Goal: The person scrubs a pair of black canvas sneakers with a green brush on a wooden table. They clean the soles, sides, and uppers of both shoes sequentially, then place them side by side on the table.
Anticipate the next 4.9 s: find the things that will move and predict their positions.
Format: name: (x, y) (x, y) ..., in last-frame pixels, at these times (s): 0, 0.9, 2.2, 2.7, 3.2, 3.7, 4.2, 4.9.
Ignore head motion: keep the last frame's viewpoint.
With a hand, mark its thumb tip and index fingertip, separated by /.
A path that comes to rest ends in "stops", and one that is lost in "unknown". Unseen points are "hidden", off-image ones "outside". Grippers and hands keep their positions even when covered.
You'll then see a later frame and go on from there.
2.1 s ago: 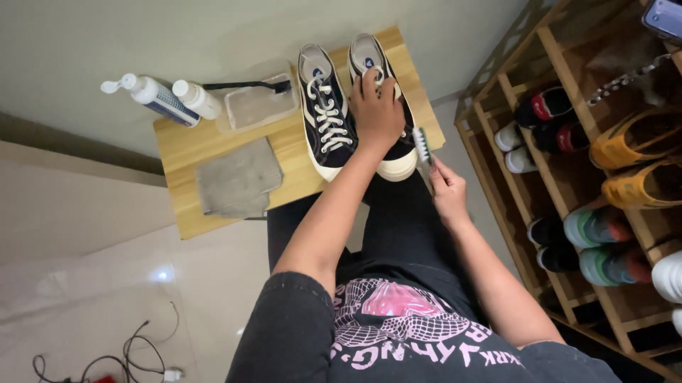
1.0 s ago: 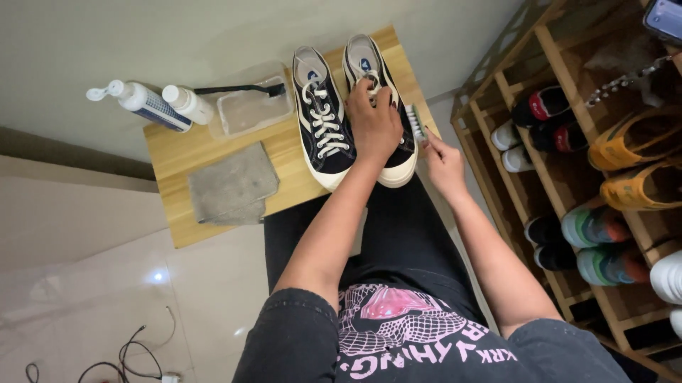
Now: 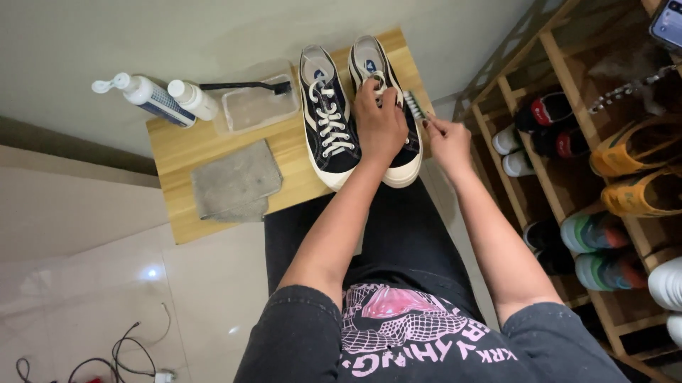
green scrub brush: (417, 110) (417, 109) (416, 109) (413, 108) (407, 106) (402, 87) (394, 67) (389, 58)
right hand: (425, 128)/(422, 117) (425, 122)/(421, 115) (427, 122)/(423, 114) (425, 119)/(420, 109) (421, 118)/(419, 108) (415, 100)/(411, 91) (405, 76)/(402, 68) (403, 69)/(397, 68)

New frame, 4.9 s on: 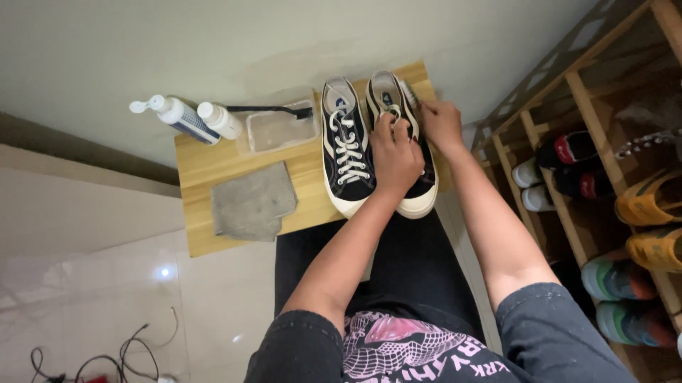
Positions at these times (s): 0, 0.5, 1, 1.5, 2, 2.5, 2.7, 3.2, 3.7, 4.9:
green scrub brush: (410, 96) (411, 98) (413, 101) (407, 87) (412, 102) (439, 156) (445, 173) (441, 185) (447, 204) (448, 195)
right hand: (424, 107)/(418, 105) (426, 107)/(419, 105) (424, 109)/(418, 106) (424, 102)/(417, 102) (425, 114)/(418, 111) (450, 171)/(446, 162) (455, 191)/(453, 181) (449, 208)/(449, 195) (451, 226)/(453, 215) (452, 214)/(455, 203)

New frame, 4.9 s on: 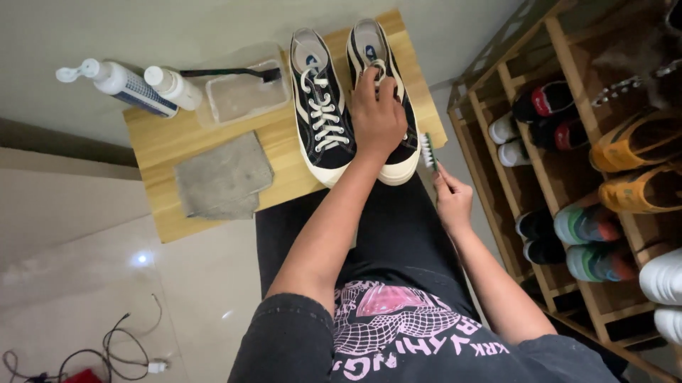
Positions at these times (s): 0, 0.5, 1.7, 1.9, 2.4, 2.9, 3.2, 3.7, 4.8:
green scrub brush: (429, 154) (428, 140) (402, 133) (377, 150) (372, 158) (372, 160) (418, 134) (426, 147) (418, 192)
left hand: (387, 93)/(392, 83) (388, 92)/(393, 84) (334, 168)/(306, 137) (351, 178)/(311, 142) (357, 172)/(312, 127) (301, 218)/(274, 193) (262, 236)/(250, 236) (291, 239)/(260, 234) (362, 228)/(369, 208)
right hand: (434, 173)/(436, 162) (435, 161)/(436, 150) (414, 155)/(410, 139) (395, 169)/(391, 160) (393, 176)/(387, 170) (393, 179)/(385, 164) (427, 155)/(427, 136) (435, 166)/(434, 149) (441, 204)/(434, 195)

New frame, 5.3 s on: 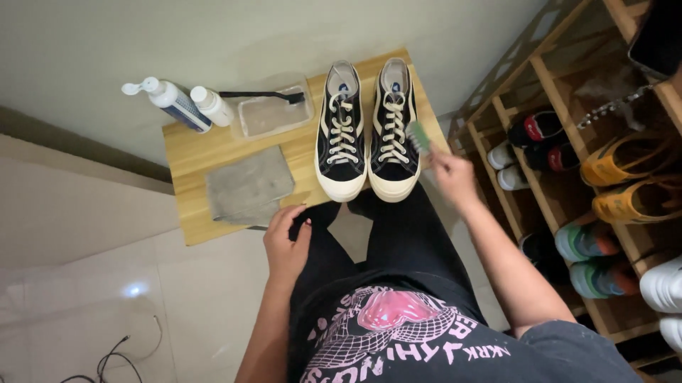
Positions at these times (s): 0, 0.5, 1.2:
green scrub brush: (420, 141) (425, 143) (347, 179)
left hand: (306, 220)/(304, 206) (393, 229)/(396, 195) (353, 231)/(351, 210)
right hand: (435, 161)/(431, 151) (443, 161)/(435, 151) (357, 191)/(355, 191)

